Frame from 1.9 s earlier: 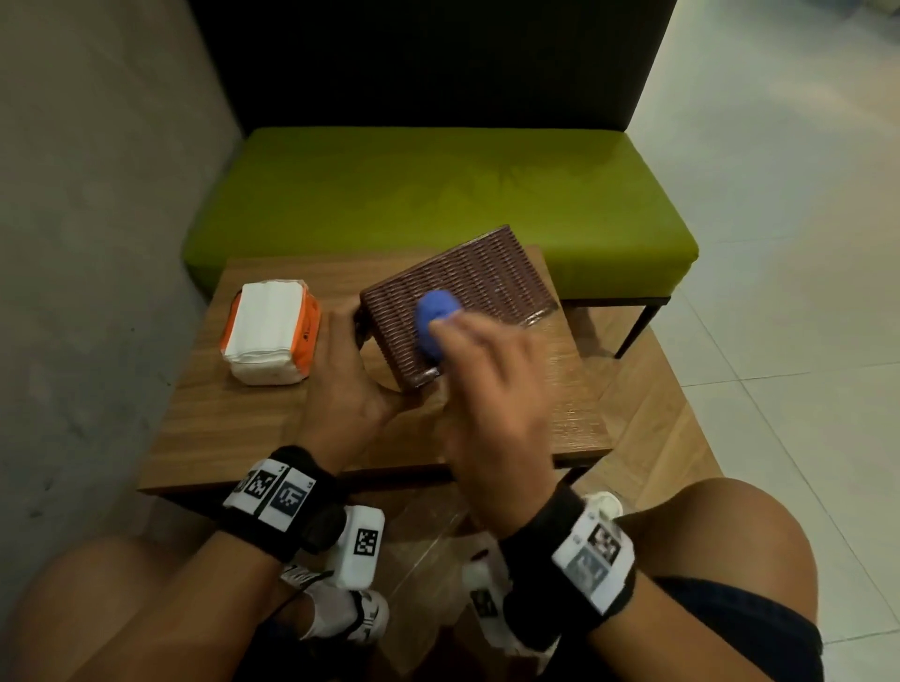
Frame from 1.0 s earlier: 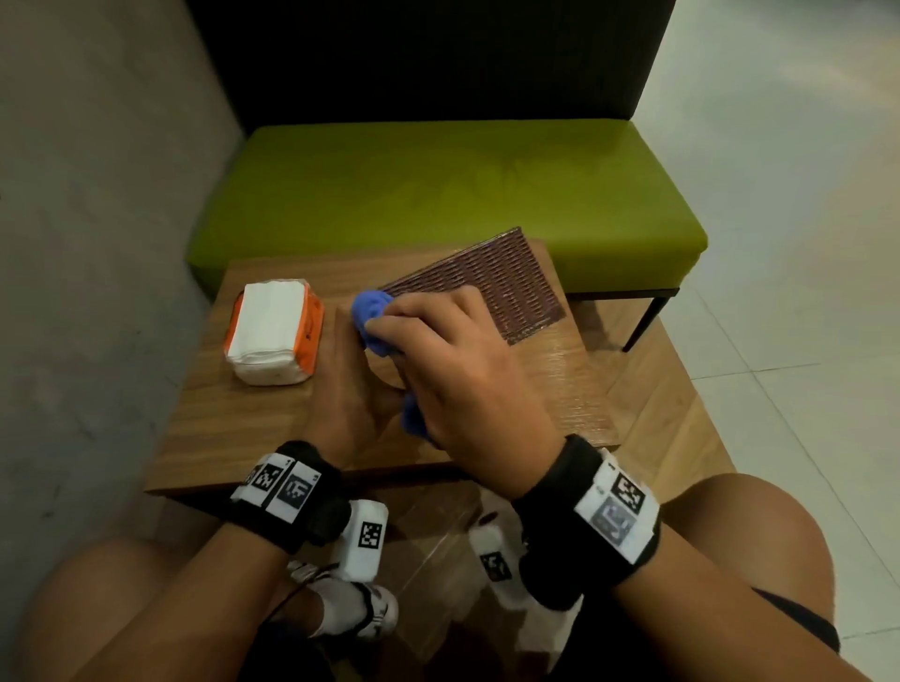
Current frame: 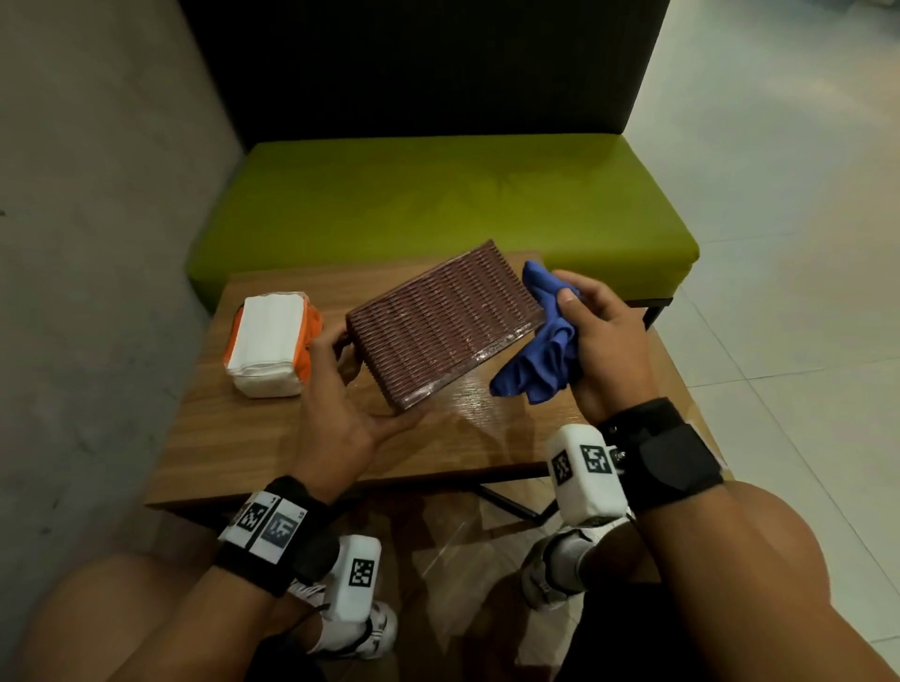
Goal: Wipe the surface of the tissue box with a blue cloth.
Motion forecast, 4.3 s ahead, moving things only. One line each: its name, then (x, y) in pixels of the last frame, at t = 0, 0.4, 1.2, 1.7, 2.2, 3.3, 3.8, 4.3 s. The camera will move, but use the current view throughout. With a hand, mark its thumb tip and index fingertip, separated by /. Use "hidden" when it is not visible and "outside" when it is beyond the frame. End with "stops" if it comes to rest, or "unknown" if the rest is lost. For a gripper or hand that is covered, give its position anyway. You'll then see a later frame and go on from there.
brown woven tissue box: (443, 323) (442, 324) (428, 324) (436, 319) (424, 338) (458, 321) (454, 331) (455, 311)
glossy dark brown lid: (470, 364) (473, 362) (450, 373) (476, 358) hidden (460, 316) (461, 327) (458, 304)
blue cloth: (543, 342) (525, 368) (500, 309) (506, 272) (437, 274) (418, 304) (441, 286) (416, 330)
left hand: (434, 417)/(363, 320) (437, 416)/(362, 311) (429, 412)/(373, 332) (436, 401)/(372, 322) (441, 407)/(388, 326) (414, 374)/(405, 341) (415, 378)/(407, 344) (403, 371)/(398, 338)
right hand: (565, 295)/(553, 283) (548, 313)/(535, 301) (509, 311)/(506, 271) (531, 288)/(516, 264) (467, 296)/(442, 278) (450, 328)/(432, 305) (468, 300)/(455, 270) (456, 345)/(429, 313)

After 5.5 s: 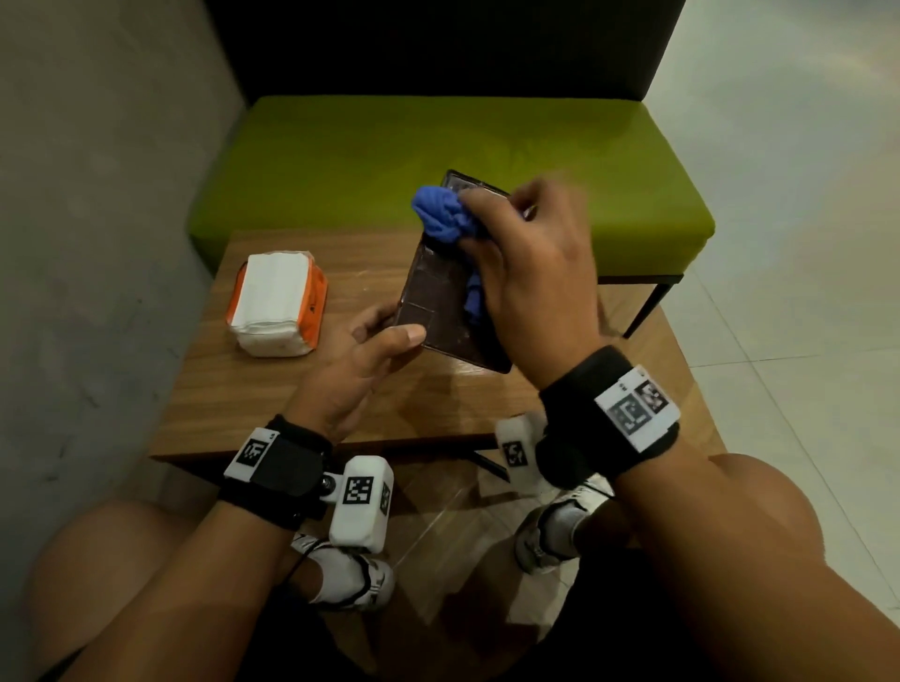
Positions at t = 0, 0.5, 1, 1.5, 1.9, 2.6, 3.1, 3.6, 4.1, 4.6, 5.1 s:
brown woven tissue box: (467, 277) (463, 326) (448, 341) (473, 327) (476, 330) (475, 308) (474, 299) (473, 296) (493, 317) (483, 311) (465, 312)
glossy dark brown lid: (471, 273) (469, 323) (456, 340) (479, 322) (480, 326) (477, 298) (477, 291) (476, 288) (497, 311) (487, 305) (482, 320)
blue cloth: (450, 222) (415, 303) (453, 326) (434, 312) (441, 343) (483, 360) (514, 334) (519, 359) (463, 359) (455, 335) (513, 259)
left hand: (418, 334)/(415, 307) (397, 366)/(401, 334) (385, 368)/(388, 338) (407, 356)/(412, 331) (399, 347)/(412, 329) (400, 330)/(417, 321) (397, 322)/(415, 314) (401, 321)/(415, 314) (420, 328)/(432, 318) (407, 321)/(421, 310) (420, 341)/(408, 300)
right hand: (477, 232)/(481, 202) (446, 318)/(434, 281) (490, 338)/(472, 306) (463, 315)/(451, 307) (476, 360)/(450, 330) (507, 376)/(480, 361) (530, 349)/(506, 338) (526, 373)/(504, 375) (476, 360)/(456, 350) (471, 359)/(452, 315) (525, 260)/(512, 236)

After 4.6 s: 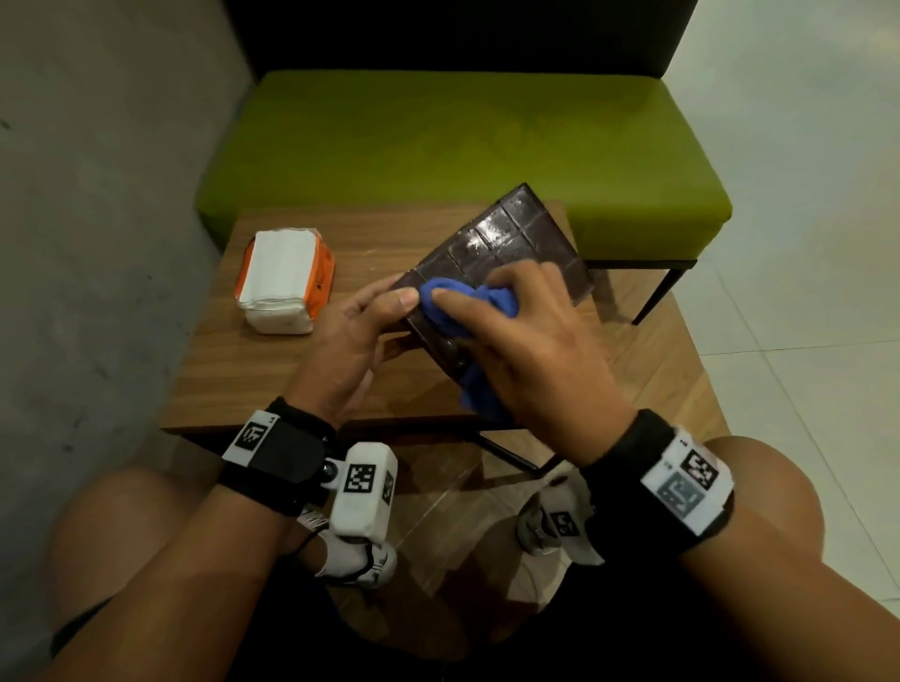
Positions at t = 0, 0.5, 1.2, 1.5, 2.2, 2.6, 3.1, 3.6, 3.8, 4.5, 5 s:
brown woven tissue box: (489, 288) (472, 290) (464, 275) (463, 263) (477, 252) (471, 294) (450, 279) (437, 239) (430, 241) (421, 235) (426, 245)
glossy dark brown lid: (494, 283) (489, 298) (470, 269) (464, 254) (477, 246) (470, 288) (453, 272) (437, 230) (430, 233) (422, 224) (416, 231)
blue cloth: (461, 312) (521, 235) (533, 286) (482, 360) (552, 278) (548, 288) (542, 285) (495, 303) (516, 319) (476, 321) (468, 328)
left hand: (413, 296)/(427, 288) (426, 318)/(414, 277) (395, 303)/(404, 282) (389, 290)/(404, 274) (432, 319)/(399, 266) (429, 296)/(442, 291) (430, 292)/(400, 256) (416, 262)/(378, 231) (410, 265)/(377, 238) (393, 256)/(386, 246) (372, 253)/(421, 272)
right hand: (476, 336)/(458, 291) (534, 236)/(521, 211) (557, 236)/(551, 208) (495, 326)/(477, 296) (564, 268)/(556, 239) (556, 270)/(539, 246) (546, 290)/(551, 250) (497, 323)/(483, 299) (538, 294)/(526, 269) (485, 336)/(466, 314) (483, 298)/(466, 269)

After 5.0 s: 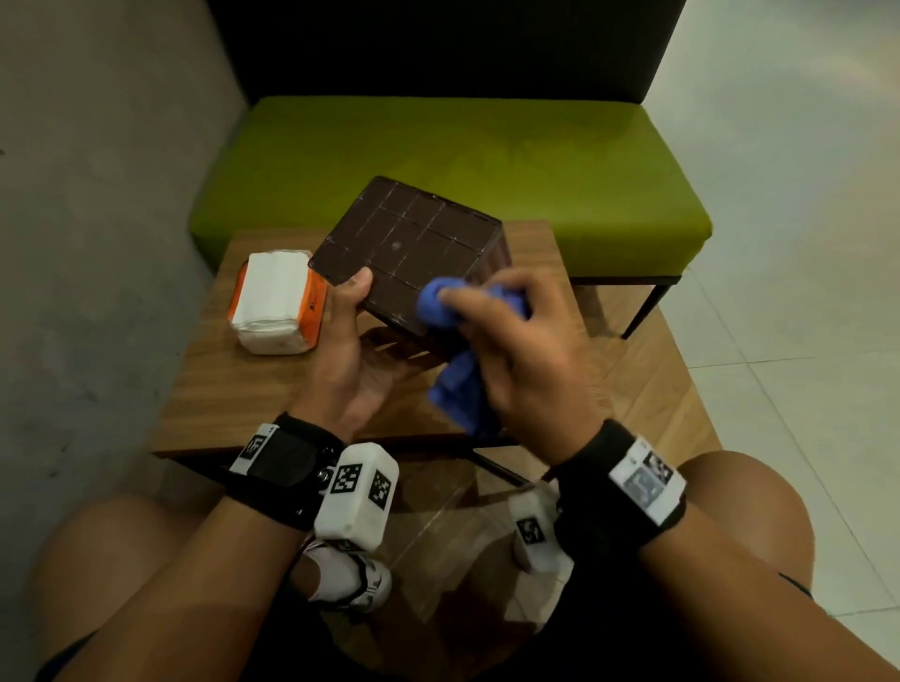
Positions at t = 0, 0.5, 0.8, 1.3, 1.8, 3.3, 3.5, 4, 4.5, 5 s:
brown woven tissue box: (418, 267) (413, 271) (417, 274) (409, 283) (420, 310) (419, 281) (390, 278) (406, 293) (409, 309) (398, 335)
glossy dark brown lid: (408, 255) (409, 256) (425, 259) (416, 276) (431, 304) (424, 267) (394, 266) (408, 283) (416, 299) (423, 337)
blue cloth: (460, 349) (482, 343) (467, 363) (486, 300) (476, 312) (426, 349) (450, 364) (467, 355) (466, 370) (437, 266)
left hand: (365, 276)/(413, 293) (377, 276)/(390, 275) (413, 289)/(368, 261) (397, 301)/(353, 260) (413, 317)/(364, 274) (403, 304)/(368, 279) (371, 293)/(331, 274) (379, 308)/(346, 282) (387, 319)/(351, 292) (416, 350)/(359, 282)
right hand: (474, 319)/(457, 292) (512, 277)/(499, 252) (468, 329)/(451, 318) (491, 287)/(477, 275) (480, 258)/(468, 243) (430, 336)/(422, 328) (456, 361)/(443, 356) (474, 331)/(459, 321) (464, 320)/(450, 307) (452, 263)/(439, 247)

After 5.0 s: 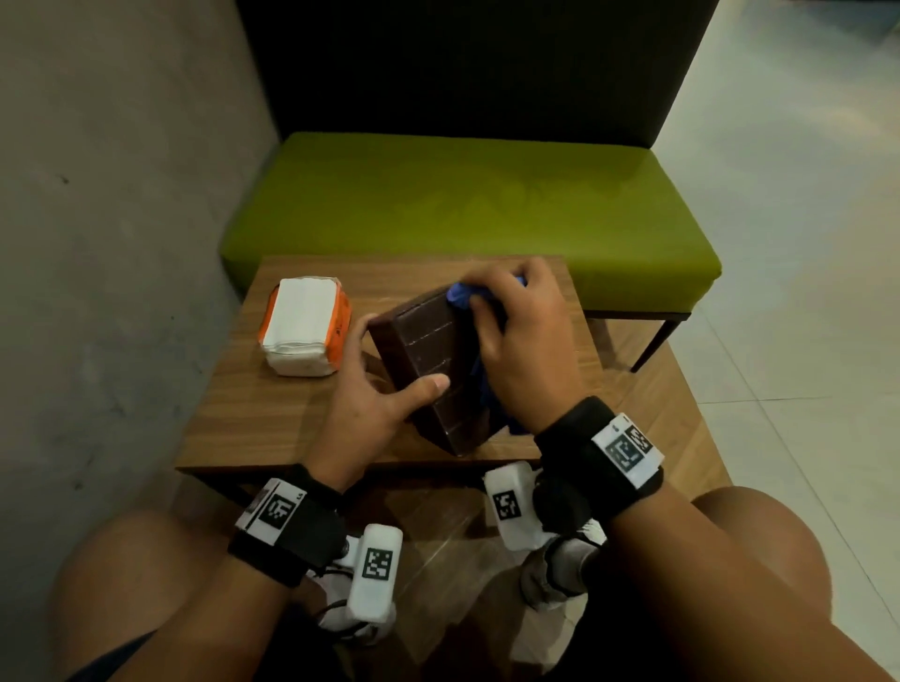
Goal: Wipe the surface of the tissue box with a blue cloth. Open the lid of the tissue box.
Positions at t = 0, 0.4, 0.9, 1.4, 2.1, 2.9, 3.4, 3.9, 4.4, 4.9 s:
brown woven tissue box: (429, 363) (433, 351) (440, 344) (441, 332) (419, 322) (420, 332) (416, 335) (434, 330) stops
glossy dark brown lid: (453, 366) (458, 361) (465, 349) (450, 324) (423, 304) (421, 311) (417, 315) (434, 310) stops
blue cloth: (471, 301) (453, 292) (461, 298) (512, 356) (486, 398) (573, 352) (549, 318) stops
left hand: (446, 378)/(394, 312) (458, 377)/(405, 300) (455, 366)/(397, 299) (427, 347)/(373, 307) (407, 326)/(365, 312) (407, 334)/(376, 335) (413, 334)/(375, 350) (439, 322)/(406, 349) (403, 314)/(407, 317) (399, 298)/(383, 300)
right hand: (482, 298)/(470, 282) (469, 304)/(457, 286) (464, 322)/(451, 300) (511, 313)/(499, 297) (460, 393)/(455, 371) (559, 331)/(556, 328) (550, 303)/(546, 292) (467, 323)/(477, 308) (473, 321)/(479, 305) (477, 320)/(473, 310)

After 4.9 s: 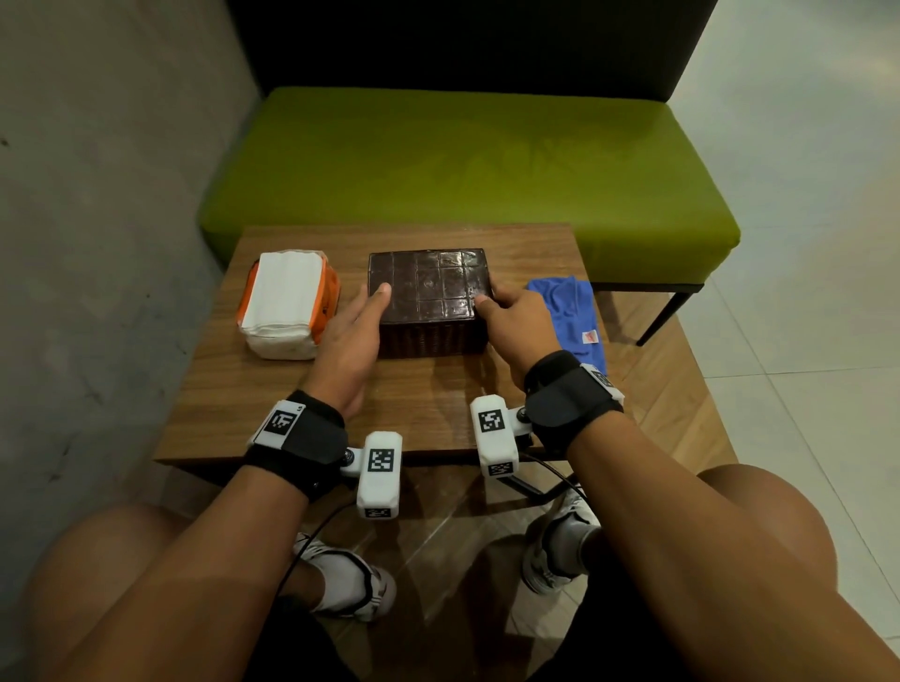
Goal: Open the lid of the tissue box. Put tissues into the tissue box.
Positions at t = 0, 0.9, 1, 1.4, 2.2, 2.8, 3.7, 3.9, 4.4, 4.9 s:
glossy dark brown lid: (429, 285) (426, 292) (425, 291) (421, 292) (435, 264) (434, 403) stops
left hand: (387, 275)/(372, 276) (411, 351)/(349, 257) (411, 357)/(352, 251) (412, 357)/(365, 250) (403, 346)/(383, 265) (395, 378)/(384, 382) (375, 376)/(367, 377) (394, 329)/(382, 345) (235, 288)/(247, 293) (259, 294)/(239, 288)
right hand: (476, 297)/(471, 286) (449, 340)/(482, 254) (452, 337)/(470, 237) (443, 340)/(432, 252) (454, 321)/(459, 237) (462, 458)/(450, 370) (475, 357)/(474, 374) (459, 325)/(496, 367) (319, 248)/(310, 252) (289, 256)/(263, 257)

